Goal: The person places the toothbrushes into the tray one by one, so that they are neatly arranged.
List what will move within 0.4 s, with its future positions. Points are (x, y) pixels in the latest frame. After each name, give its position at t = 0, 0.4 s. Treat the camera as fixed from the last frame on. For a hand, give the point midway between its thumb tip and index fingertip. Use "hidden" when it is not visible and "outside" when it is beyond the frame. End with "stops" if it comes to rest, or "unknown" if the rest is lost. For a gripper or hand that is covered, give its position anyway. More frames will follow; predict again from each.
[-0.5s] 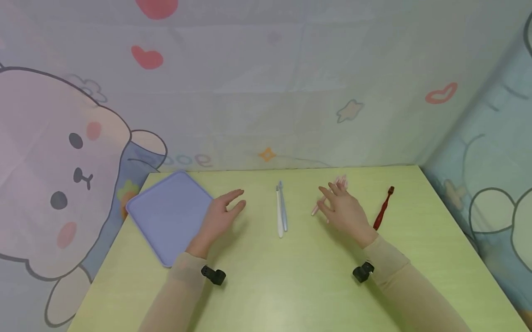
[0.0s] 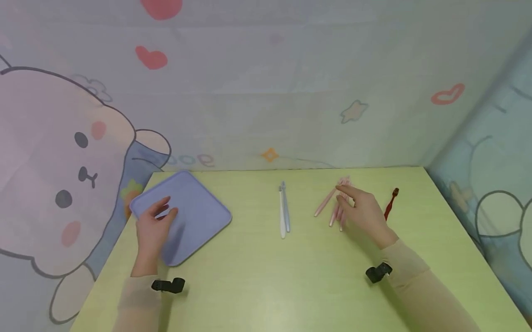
left hand: (178, 200) (149, 216)
right hand: (331, 190) (344, 191)

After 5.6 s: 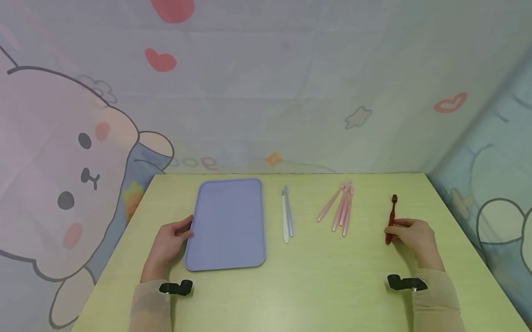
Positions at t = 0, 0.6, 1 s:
red toothbrush: (391, 219) (387, 217) (381, 209)
right hand: (380, 221) (376, 218) (370, 211)

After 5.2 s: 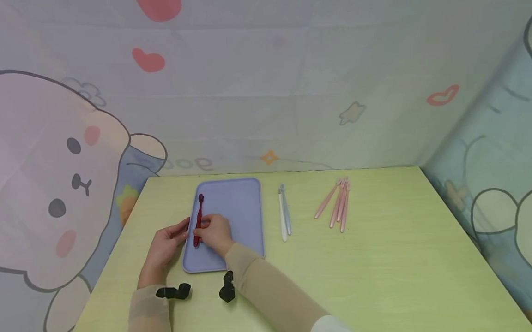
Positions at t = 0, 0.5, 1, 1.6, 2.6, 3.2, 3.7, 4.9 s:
right hand: (200, 222) (200, 224) (198, 225) (200, 223) (286, 196) (334, 197) (343, 205) (339, 209)

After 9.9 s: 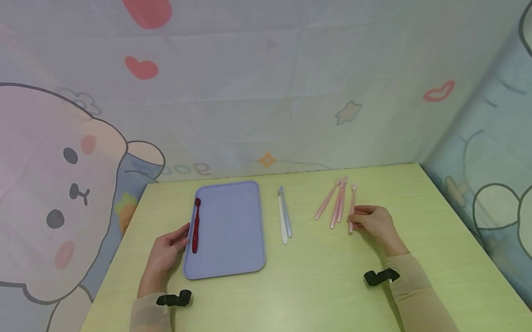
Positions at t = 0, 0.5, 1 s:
pink toothbrush: (352, 209) (350, 205) (341, 200)
right hand: (345, 209) (343, 206) (334, 202)

